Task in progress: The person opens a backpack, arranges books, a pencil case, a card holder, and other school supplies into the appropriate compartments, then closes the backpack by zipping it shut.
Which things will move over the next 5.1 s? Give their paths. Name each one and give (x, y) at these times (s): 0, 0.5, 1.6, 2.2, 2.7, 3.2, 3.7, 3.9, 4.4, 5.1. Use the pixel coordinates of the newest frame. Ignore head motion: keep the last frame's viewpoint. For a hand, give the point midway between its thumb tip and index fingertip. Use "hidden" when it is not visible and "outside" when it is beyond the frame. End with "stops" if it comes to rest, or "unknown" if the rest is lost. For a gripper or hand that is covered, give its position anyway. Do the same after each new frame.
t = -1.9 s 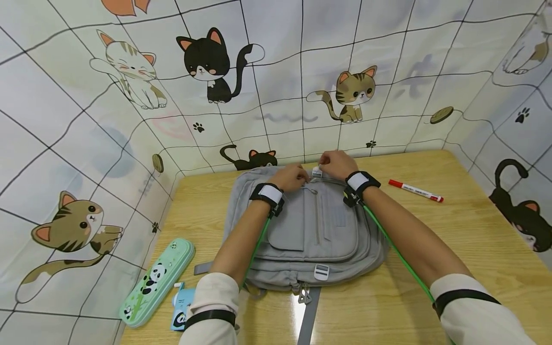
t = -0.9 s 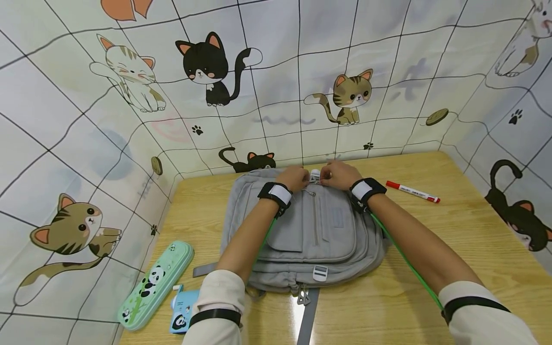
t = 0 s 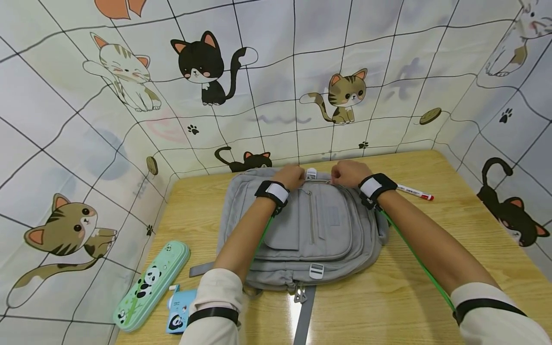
left hand: (307, 180) (323, 185) (322, 187) (320, 189) (321, 190) (322, 190) (321, 190) (322, 186) (265, 175) (248, 184)
right hand: (336, 183) (336, 182) (357, 188) (375, 210) (378, 221) (380, 236) (377, 244) (371, 236) (345, 177) (345, 184)

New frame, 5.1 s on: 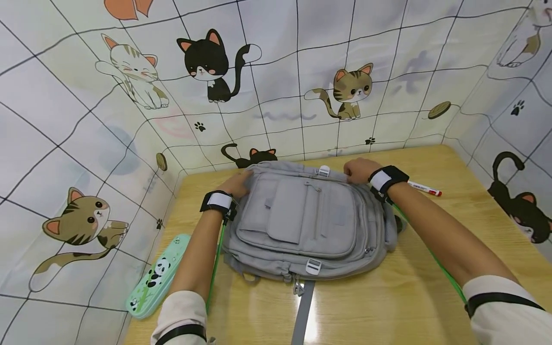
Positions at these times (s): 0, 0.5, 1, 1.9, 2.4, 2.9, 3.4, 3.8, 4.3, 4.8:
gray backpack: (309, 221) (318, 223) (309, 223) (315, 227) stops
left hand: (253, 180) (273, 167) (249, 186) (272, 168) (250, 184) (266, 170) (272, 167) (302, 217) (297, 278) (288, 279)
right hand: (351, 180) (371, 197) (340, 174) (361, 192) (350, 179) (367, 188) (376, 191) (339, 206) (326, 264) (331, 271)

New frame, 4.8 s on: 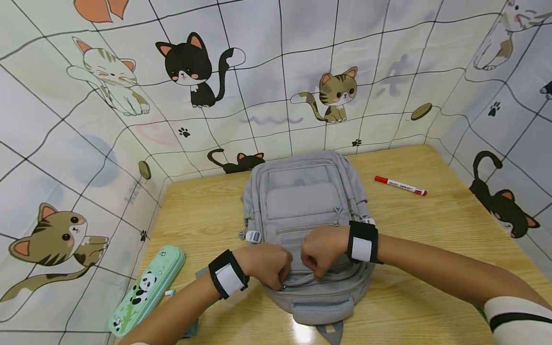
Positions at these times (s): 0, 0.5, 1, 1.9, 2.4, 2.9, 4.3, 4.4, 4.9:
left hand: (281, 286) (277, 278) (262, 261) (258, 243) (259, 232) (257, 213) (285, 212) (287, 213) (288, 202)
right hand: (323, 275) (318, 278) (314, 276) (300, 282) (301, 283) (301, 285) (298, 223) (299, 212) (301, 193)

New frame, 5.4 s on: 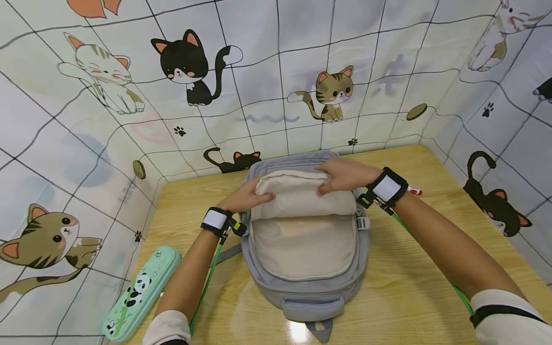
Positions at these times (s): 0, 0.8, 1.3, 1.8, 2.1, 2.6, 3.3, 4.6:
red and white marker: (412, 190) (412, 190) (395, 185) (395, 186) (380, 169) (338, 180) (305, 227) (300, 205)
left hand: (280, 190) (272, 180) stops
right hand: (319, 189) (337, 157) (396, 184) (396, 185) (383, 170) (336, 183) (311, 227) (306, 212)

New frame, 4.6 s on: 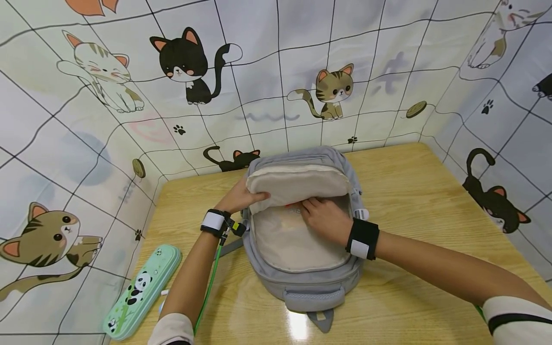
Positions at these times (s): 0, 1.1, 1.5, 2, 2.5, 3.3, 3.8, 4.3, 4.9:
mint green panda pencil case: (143, 290) (143, 290) (143, 290) (151, 287) (155, 281) (235, 238) (290, 234) (304, 222) (304, 220)
left hand: (273, 179) (273, 189) (232, 207) (181, 251) (177, 252) (265, 211) (316, 223) (335, 221) (322, 232)
right hand: (307, 210) (330, 180) (332, 178) (336, 176) (335, 175) (338, 170) stops

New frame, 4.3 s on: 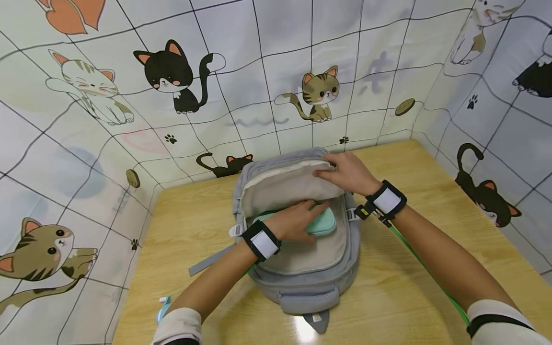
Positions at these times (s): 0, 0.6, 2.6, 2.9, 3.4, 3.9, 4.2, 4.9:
mint green panda pencil case: (292, 224) (292, 223) (298, 211) stops
blue panda pencil sharpener: (165, 310) (165, 310) (178, 321) (179, 320) (189, 278) (289, 239) (312, 241) (308, 240)
left hand: (326, 222) (312, 233) (185, 309) (189, 313) (204, 270) (301, 242) (326, 245) (316, 241)

